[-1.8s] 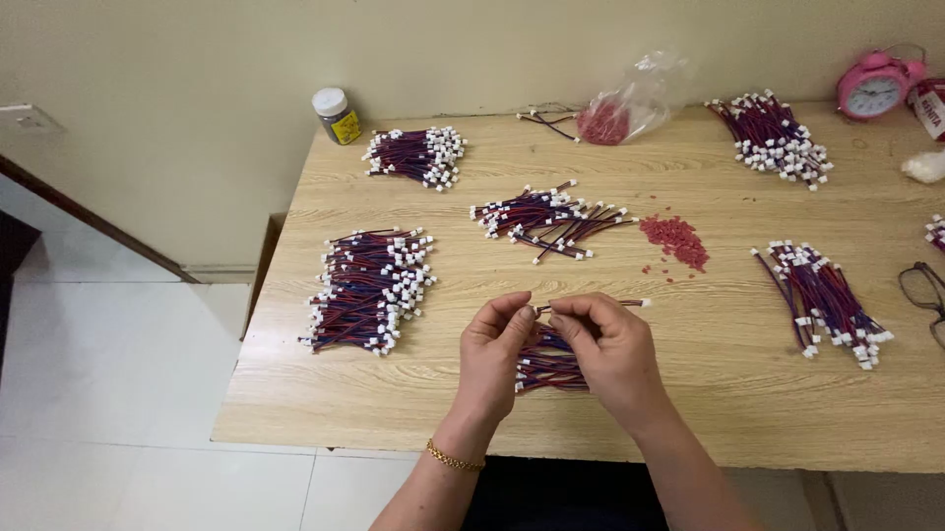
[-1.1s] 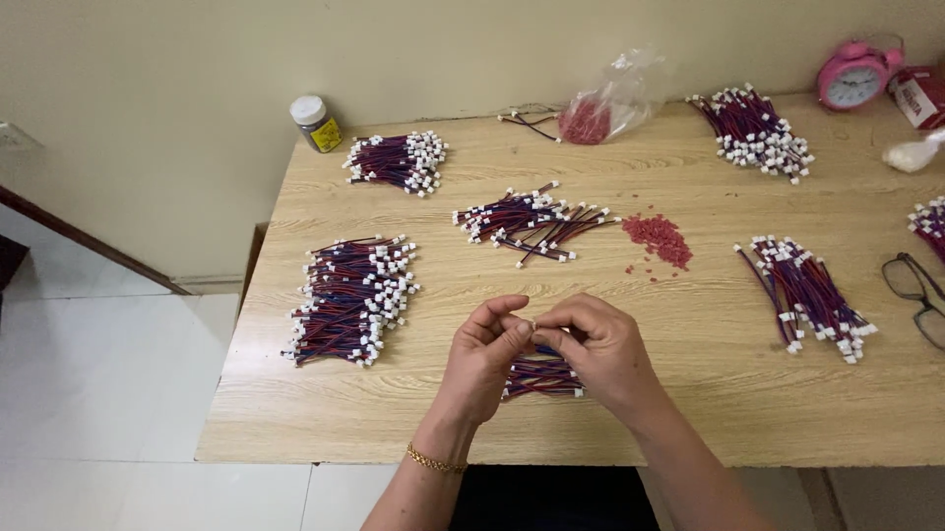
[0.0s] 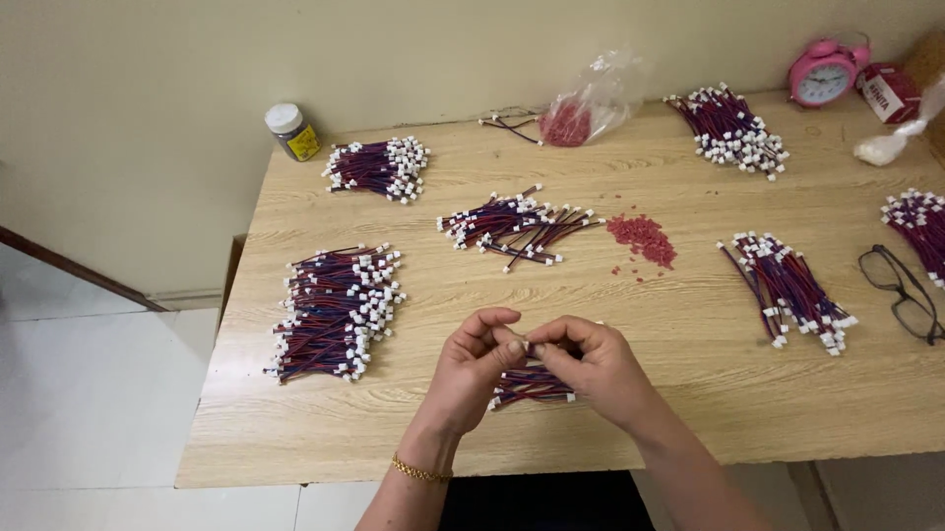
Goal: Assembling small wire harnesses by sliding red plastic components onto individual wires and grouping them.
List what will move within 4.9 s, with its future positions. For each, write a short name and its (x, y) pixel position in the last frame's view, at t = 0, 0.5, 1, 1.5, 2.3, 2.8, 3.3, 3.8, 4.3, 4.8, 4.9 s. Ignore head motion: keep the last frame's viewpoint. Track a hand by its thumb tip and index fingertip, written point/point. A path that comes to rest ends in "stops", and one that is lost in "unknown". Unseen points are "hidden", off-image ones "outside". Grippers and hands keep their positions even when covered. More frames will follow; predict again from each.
red and blue wire with white connectors: (564, 342) (554, 323) (560, 341) (560, 341) hidden hidden hidden hidden hidden hidden hidden
red and blue wire with white connectors: hidden hidden hidden hidden (551, 268) (549, 270) (562, 288) (564, 291) (561, 292) (549, 307) (551, 310)
left hand: (524, 344)/(517, 317) (503, 293)/(506, 283) (525, 241)/(518, 234) (518, 225)/(521, 219) (514, 297)/(516, 286) (513, 298)/(515, 286) (515, 309)/(519, 296) (518, 306)/(522, 292) (516, 305)/(508, 284) (518, 311)/(506, 283) (519, 313)/(508, 284)
right hand: (536, 355)/(527, 342) (536, 315)/(523, 304) (626, 288)/(630, 271) (617, 279)/(623, 278) (562, 288)/(554, 285) (547, 302)/(540, 295) (541, 302)/(539, 293) (546, 304)/(547, 298) (537, 305)/(532, 290) (523, 307)/(524, 302) (524, 311)/(522, 306)

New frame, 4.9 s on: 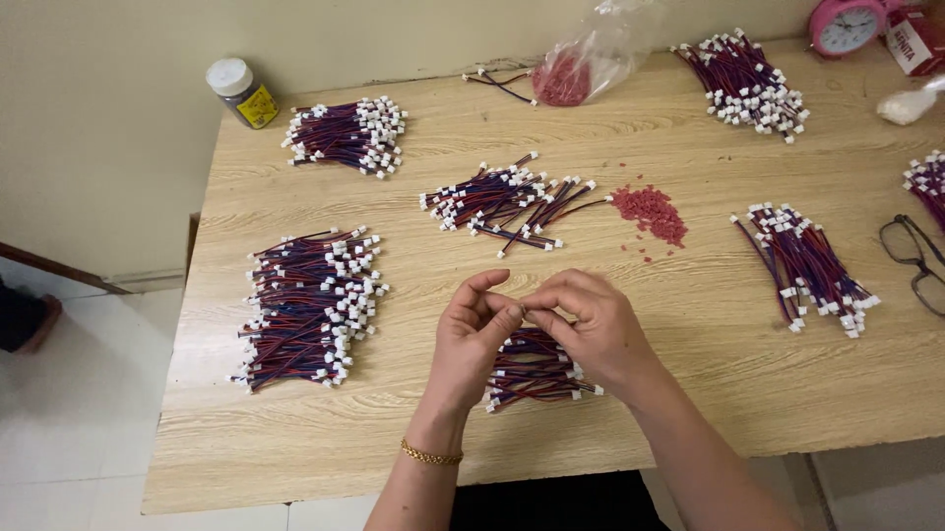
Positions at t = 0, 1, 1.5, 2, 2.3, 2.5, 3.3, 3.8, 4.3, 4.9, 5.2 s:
red and blue wire with white connectors: (558, 311) (567, 287) (529, 319) (532, 313) (532, 313) (532, 313) hidden hidden hidden hidden hidden
red and blue wire with white connectors: hidden hidden hidden hidden hidden (544, 192) (544, 302) (521, 318) (531, 309) (525, 313) (523, 315)
left hand: (518, 308)/(505, 275) (529, 293)/(527, 254) (487, 322)/(494, 308) (543, 250)/(536, 231) (537, 233)/(530, 225) (510, 215)/(506, 209) (505, 302)/(493, 283) (499, 300)/(490, 292) (503, 299)/(494, 293) (501, 299)/(493, 295) (508, 300)/(500, 297)
right hand: (527, 311)/(524, 306) (541, 294)/(527, 283) (558, 310)/(568, 303) (573, 298)/(580, 294) (594, 296)/(588, 285) (581, 294)/(579, 277) (518, 299)/(508, 289) stops

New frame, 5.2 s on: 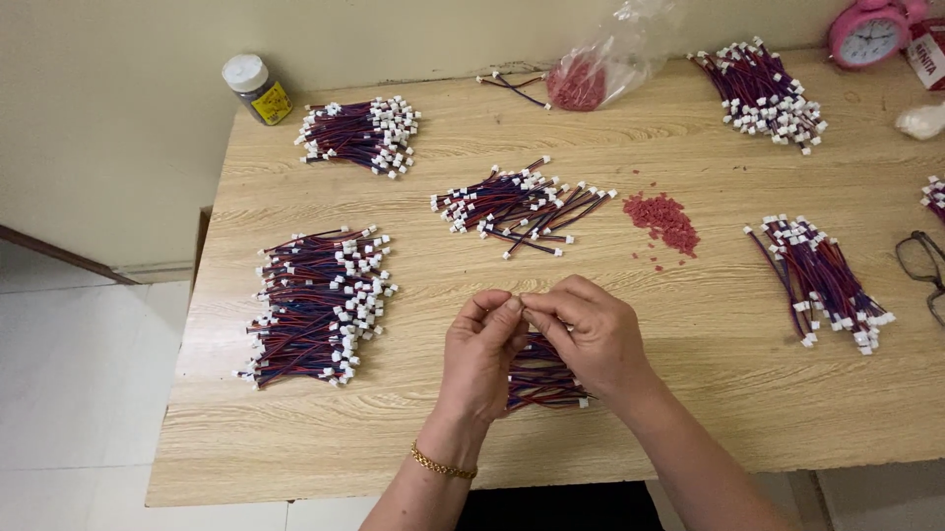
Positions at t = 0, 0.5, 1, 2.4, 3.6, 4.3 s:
red and blue wire with white connectors: (532, 319) (557, 319) (549, 313) (529, 319) hidden hidden
red and blue wire with white connectors: hidden hidden hidden (459, 268) (549, 309) (553, 330)
left hand: (516, 303)/(509, 300) (512, 313)/(498, 299) (516, 310)/(514, 297) (449, 270)/(449, 264) (513, 303)/(504, 282) (511, 335)/(519, 312)
right hand: (529, 306)/(519, 299) (532, 318)/(522, 301) (530, 317)/(520, 306) (608, 278)/(615, 270) (519, 303)/(518, 300) (521, 335)/(516, 330)

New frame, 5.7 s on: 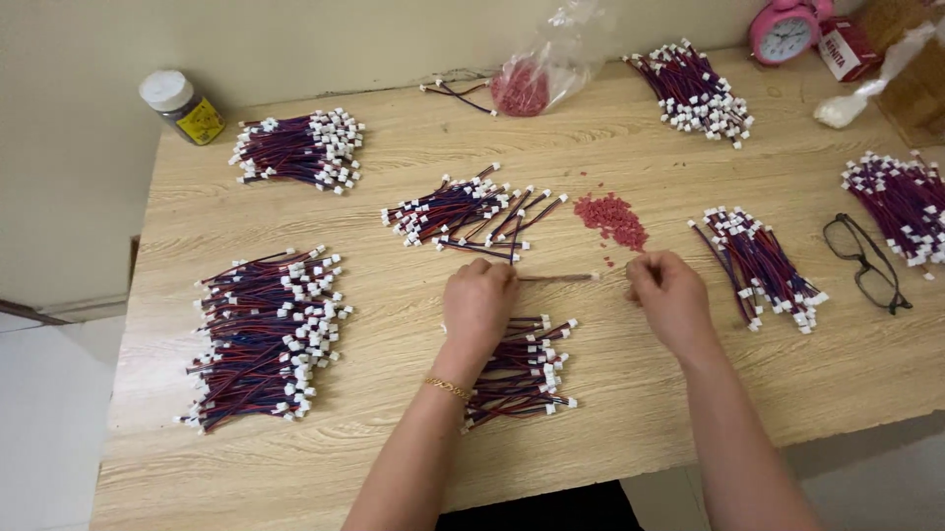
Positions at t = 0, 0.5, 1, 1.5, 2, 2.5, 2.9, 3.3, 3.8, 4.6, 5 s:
red and blue wire with white connectors: (555, 277) (507, 308) (534, 313) (524, 333) (521, 331) (525, 333) (526, 335) (528, 334) (520, 332) hidden hidden
red and blue wire with white connectors: (515, 237) (515, 237) (515, 237) (515, 237) (515, 237) (515, 237) (515, 237) (515, 237) (515, 237) (517, 252) (483, 266)
left hand: (516, 284)/(511, 278) (469, 297)/(470, 286) (476, 313)/(473, 301) (484, 314)/(475, 300) (484, 325)/(475, 304) (482, 327)/(475, 303) (483, 330)/(478, 307) (484, 330)/(477, 306) (472, 333)/(474, 312) (501, 282)/(487, 279) (460, 292)/(453, 286)
right hand: (633, 269)/(634, 271) (550, 301)/(548, 291) (511, 322)/(514, 310) (502, 321)/(493, 314) (496, 332)/(489, 312) (496, 335)/(491, 323) (492, 338)/(490, 326) (494, 339)/(492, 330) (481, 334)/(474, 327) (622, 282)/(626, 271) (606, 257)/(613, 258)

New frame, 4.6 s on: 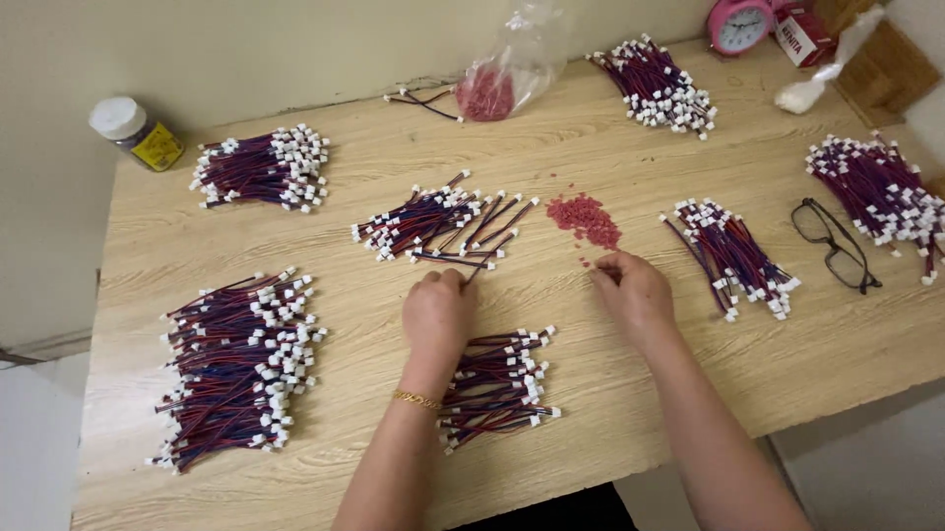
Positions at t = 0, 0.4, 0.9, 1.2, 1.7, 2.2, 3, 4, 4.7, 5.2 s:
red and blue wire with white connectors: (489, 258) (451, 278) (467, 307) (497, 307) (486, 339) (482, 336) (479, 335) (479, 328) (479, 328) hidden
red and blue wire with white connectors: hidden hidden hidden hidden hidden hidden hidden (438, 247) (474, 319) (505, 327)
left hand: (476, 289)/(461, 287) (431, 305)/(424, 300) (428, 321)/(424, 311) (437, 329)/(439, 320) (452, 344)/(438, 325) (452, 337)/(441, 310) (451, 344)/(453, 312) (432, 277)/(424, 274) (442, 344)/(437, 330) (450, 341)/(451, 329)
right hand: (596, 280)/(600, 269) (579, 256)/(586, 257) (515, 308)/(509, 294) (464, 333)/(451, 324) (459, 343)/(454, 336) (457, 343)/(451, 335) (457, 344)/(455, 338) (590, 269)/(593, 264) (582, 279)/(587, 276) (471, 341)/(459, 331)

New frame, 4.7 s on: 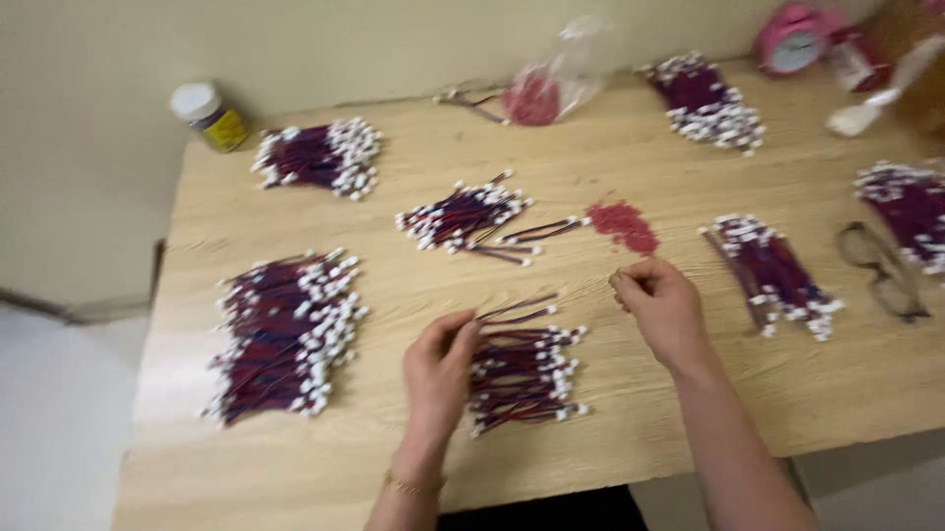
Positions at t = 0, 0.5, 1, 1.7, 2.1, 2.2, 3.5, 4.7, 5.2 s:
red and blue wire with white connectors: (512, 307) (544, 315) (519, 336) (511, 326) (515, 325) (515, 316) (513, 322) hidden hidden
red and blue wire with white connectors: hidden hidden hidden hidden hidden hidden (510, 240) (523, 345) (499, 336)
left hand: (478, 329)/(474, 316) (487, 326)/(488, 315) (495, 341)/(485, 317) (501, 349)/(490, 318) (475, 316)/(477, 297) (477, 269)/(480, 263) (479, 284)/(477, 275) (498, 343)/(489, 316) (494, 346)/(485, 316)
right hand: (618, 281)/(623, 279) (510, 326)/(499, 315) (499, 337)/(495, 330) (512, 357)/(506, 346) (496, 332)/(485, 330) (485, 330)/(472, 325) (585, 292)/(577, 287) (505, 351)/(499, 348) (501, 352)/(496, 345)

